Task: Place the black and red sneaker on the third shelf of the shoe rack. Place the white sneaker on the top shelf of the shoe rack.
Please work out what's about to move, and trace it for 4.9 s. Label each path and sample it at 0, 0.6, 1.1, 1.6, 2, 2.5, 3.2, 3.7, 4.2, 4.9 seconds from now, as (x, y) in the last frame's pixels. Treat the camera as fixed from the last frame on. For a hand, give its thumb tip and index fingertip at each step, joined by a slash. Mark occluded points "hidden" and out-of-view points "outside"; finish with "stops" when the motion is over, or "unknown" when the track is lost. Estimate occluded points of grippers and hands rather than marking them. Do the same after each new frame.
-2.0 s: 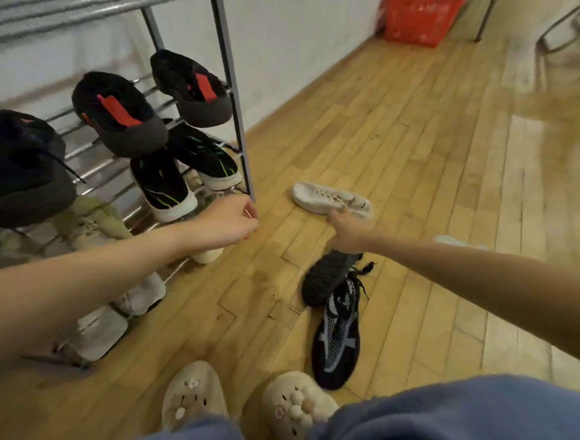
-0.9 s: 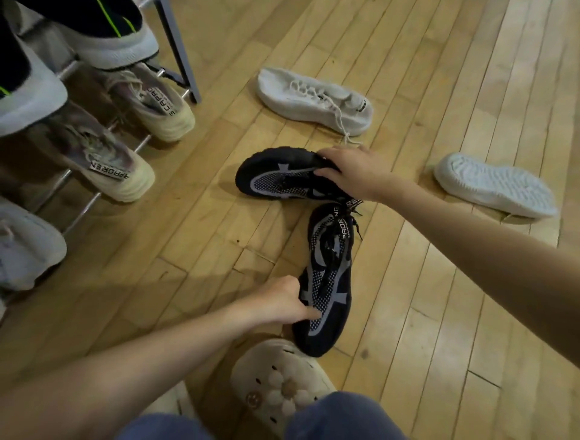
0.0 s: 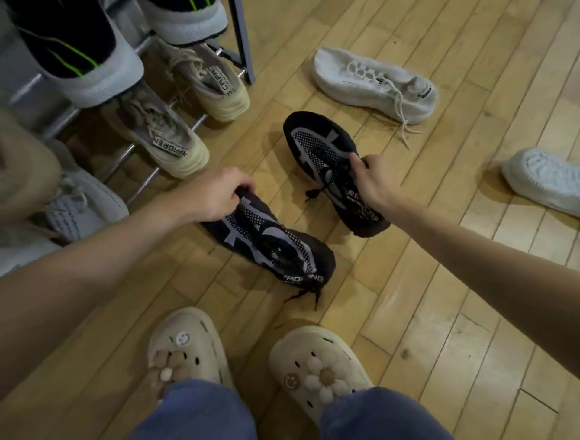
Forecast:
black and grey mesh sneaker: (333, 172) (330, 182) (331, 182) (351, 182) outside hidden hidden hidden hidden hidden
black and grey mesh sneaker: (270, 240) (272, 233) (272, 232) (246, 215) (8, 100) hidden hidden hidden hidden hidden
left hand: (235, 193)/(256, 189) (319, 251)/(249, 242) (323, 257)/(273, 257) (256, 216)/(235, 212) unknown
right hand: (353, 152)/(359, 178) (350, 212)/(370, 189) (333, 239)/(373, 191) (333, 187)/(346, 198) outside/(370, 30) unknown

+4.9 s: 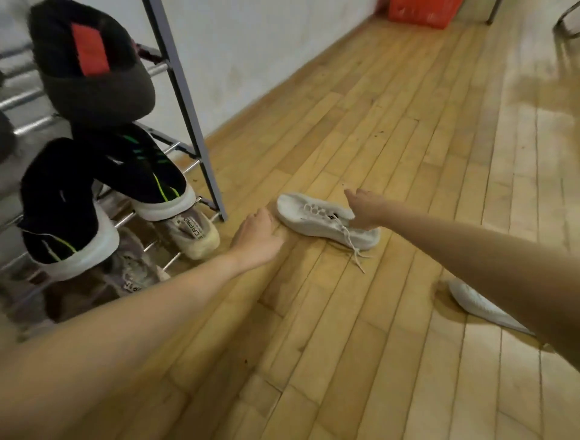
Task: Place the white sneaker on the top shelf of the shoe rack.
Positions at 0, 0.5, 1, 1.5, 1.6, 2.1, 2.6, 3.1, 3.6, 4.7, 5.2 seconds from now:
off-white knit sneaker: (324, 221) (327, 234) (332, 297) (331, 296) (332, 296) (293, 310) (40, 223) hidden hidden outside outside
off-white knit sneaker: (485, 306) (485, 306) (485, 306) (534, 314) (515, 307) (387, 279) (279, 38) hidden outside outside outside
left hand: (279, 233)/(272, 220) (271, 266)/(265, 256) (308, 312)/(285, 302) (369, 335)/(345, 328) (367, 335)/(346, 330) (278, 349)/(276, 337) outside unknown
right hand: (347, 222)/(348, 189) (328, 264)/(353, 241) (391, 292)/(399, 279) (458, 299)/(452, 275) (447, 294)/(441, 270) (346, 239)/(353, 226) (289, 39)/outside unknown

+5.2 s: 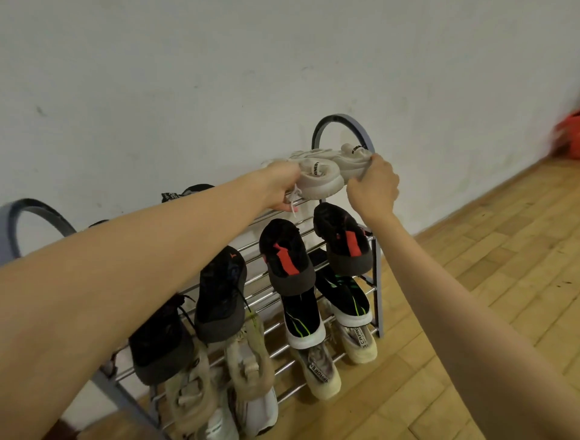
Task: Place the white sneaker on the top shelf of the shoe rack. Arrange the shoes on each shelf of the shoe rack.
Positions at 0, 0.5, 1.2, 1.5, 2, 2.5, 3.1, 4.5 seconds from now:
black and grey mesh sneaker: (188, 192) (188, 192) (181, 216) (144, 223) (147, 226) (154, 227) stops
black and grey mesh sneaker: (92, 260) (92, 260) (79, 255) (79, 244) (89, 245) (90, 252) stops
black and navy sneaker: (161, 340) (161, 340) (161, 340) (161, 340) (161, 340) (144, 326) (140, 315) (134, 322)
black and navy sneaker: (220, 295) (220, 295) (220, 295) (220, 295) (220, 295) (209, 294) (220, 282) (189, 299)
left hand: (296, 176)/(305, 180) (116, 192)/(130, 174) (106, 306)/(99, 260) (93, 282)/(82, 243) (95, 287)/(88, 236) (172, 379)/(141, 305) (149, 369)/(154, 341) (300, 284)/(281, 244)
right hand: (358, 181)/(370, 158) (232, 213)/(242, 178) (157, 255)/(178, 228) (129, 263)/(146, 229) (134, 261)/(149, 214) (196, 294)/(198, 285) (195, 333)/(215, 290) (328, 266)/(344, 236)

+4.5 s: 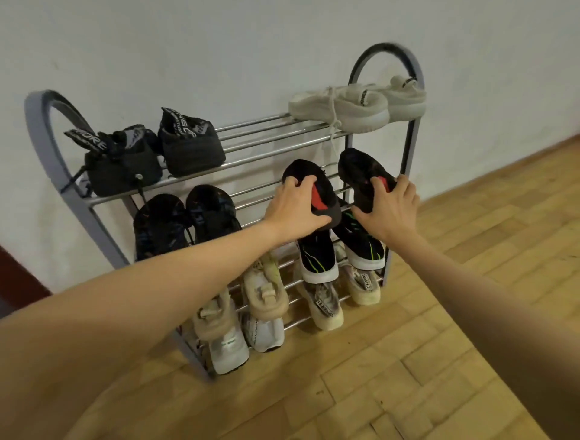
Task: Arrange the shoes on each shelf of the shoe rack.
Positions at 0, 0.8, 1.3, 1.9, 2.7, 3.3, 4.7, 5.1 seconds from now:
black and red sneaker: (313, 191) (311, 190) (313, 191) (341, 184) (350, 209) (350, 209) hidden hidden
black and red sneaker: (367, 177) (364, 171) (366, 170) (374, 174) (390, 198) (390, 198) hidden hidden
black sneaker with green stripes: (317, 256) (317, 256) (317, 256) (317, 256) (322, 241) (317, 244) (329, 237) (329, 237)
black sneaker with green stripes: (360, 240) (360, 240) (360, 240) (360, 240) (358, 237) (356, 228) (362, 239) (362, 239)
beige sneaker with lettered tongue: (322, 303) (322, 303) (322, 303) (322, 303) (322, 303) (322, 303) (322, 303) (318, 290)
left hand: (330, 218)/(313, 178) (342, 217)/(321, 197) (332, 227)/(321, 194) (369, 207)/(354, 185) (337, 265)/(332, 249) (334, 276)/(319, 260) (347, 308)/(350, 294) (341, 322)/(318, 290)
right hand: (355, 208)/(375, 179) (368, 197)/(379, 173) (376, 196)/(390, 171) (396, 197)/(397, 168) (366, 258)/(376, 236) (365, 246)/(371, 228) (377, 292)/(385, 269) (355, 298)/(375, 277)

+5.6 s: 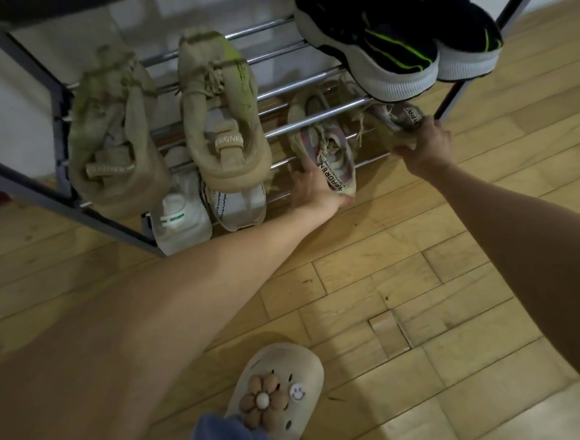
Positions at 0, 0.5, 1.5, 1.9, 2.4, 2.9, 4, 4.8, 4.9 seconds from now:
beige sneaker with lettered tongue: (324, 145) (326, 143) (351, 125) (348, 131) stops
beige sneaker with lettered tongue: (390, 116) (389, 118) (399, 125) stops
tan sneaker with lime marks: (116, 134) (116, 134) (116, 134) (116, 134) (116, 134) (118, 131) (67, 125) stops
tan sneaker with lime marks: (222, 111) (222, 111) (222, 111) (222, 111) (222, 111) (221, 102) (159, 119) (157, 109) (157, 109)
white sneaker with green tab: (180, 215) (180, 215) (180, 215) (180, 215) (180, 215) (180, 215) (180, 215) (167, 208) (162, 201)
white sneaker with green tab: (237, 205) (237, 205) (237, 205) (237, 205) (237, 205) (237, 205) (237, 205) (235, 176) (250, 169)
left hand: (354, 200)/(307, 154) (358, 184)/(326, 160) (390, 164)/(355, 149) (342, 199)/(334, 172) (141, 159)/(124, 126) (147, 207)/(131, 171) (119, 191)/(92, 146) (180, 215)/(170, 222) (191, 209)/(181, 217)
right hand: (395, 149)/(421, 123) (395, 152)/(423, 125) (416, 162)/(420, 129) (389, 198)/(398, 157) (231, 169)/(268, 95) (195, 165)/(230, 127) (160, 174)/(174, 87) (245, 207)/(260, 207) (266, 193)/(271, 198)

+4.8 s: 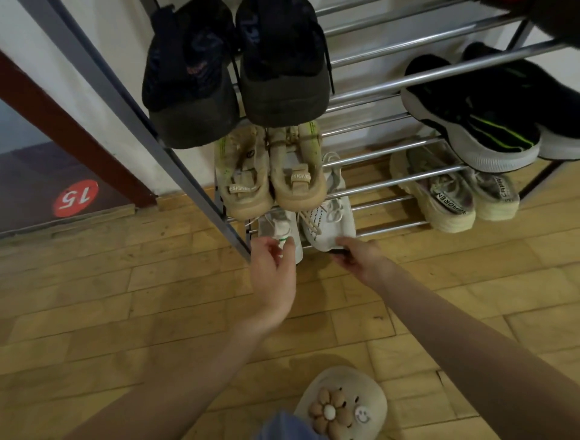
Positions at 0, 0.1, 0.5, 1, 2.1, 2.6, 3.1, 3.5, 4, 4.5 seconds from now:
white sneaker with green tab: (328, 213) (342, 209) (382, 239) (382, 287) (349, 236) (335, 210) (338, 214) (322, 213) (309, 225) (311, 224)
left hand: (290, 238)/(281, 242) (300, 236)/(290, 240) (303, 231)/(306, 253) (339, 257)/(340, 273) (333, 270)/(328, 269) (297, 270)/(292, 224) (287, 279)/(284, 254) (287, 257)/(285, 233) (277, 257)/(277, 228) (278, 259)/(275, 227)
right hand: (334, 240)/(345, 242) (353, 232)/(356, 236) (442, 258)/(437, 258) (445, 256)/(430, 259) (357, 271)/(360, 250) (337, 224)/(350, 213) (340, 237)/(344, 225) (327, 221)/(332, 206) (315, 226)/(314, 210) (315, 222)/(319, 220)

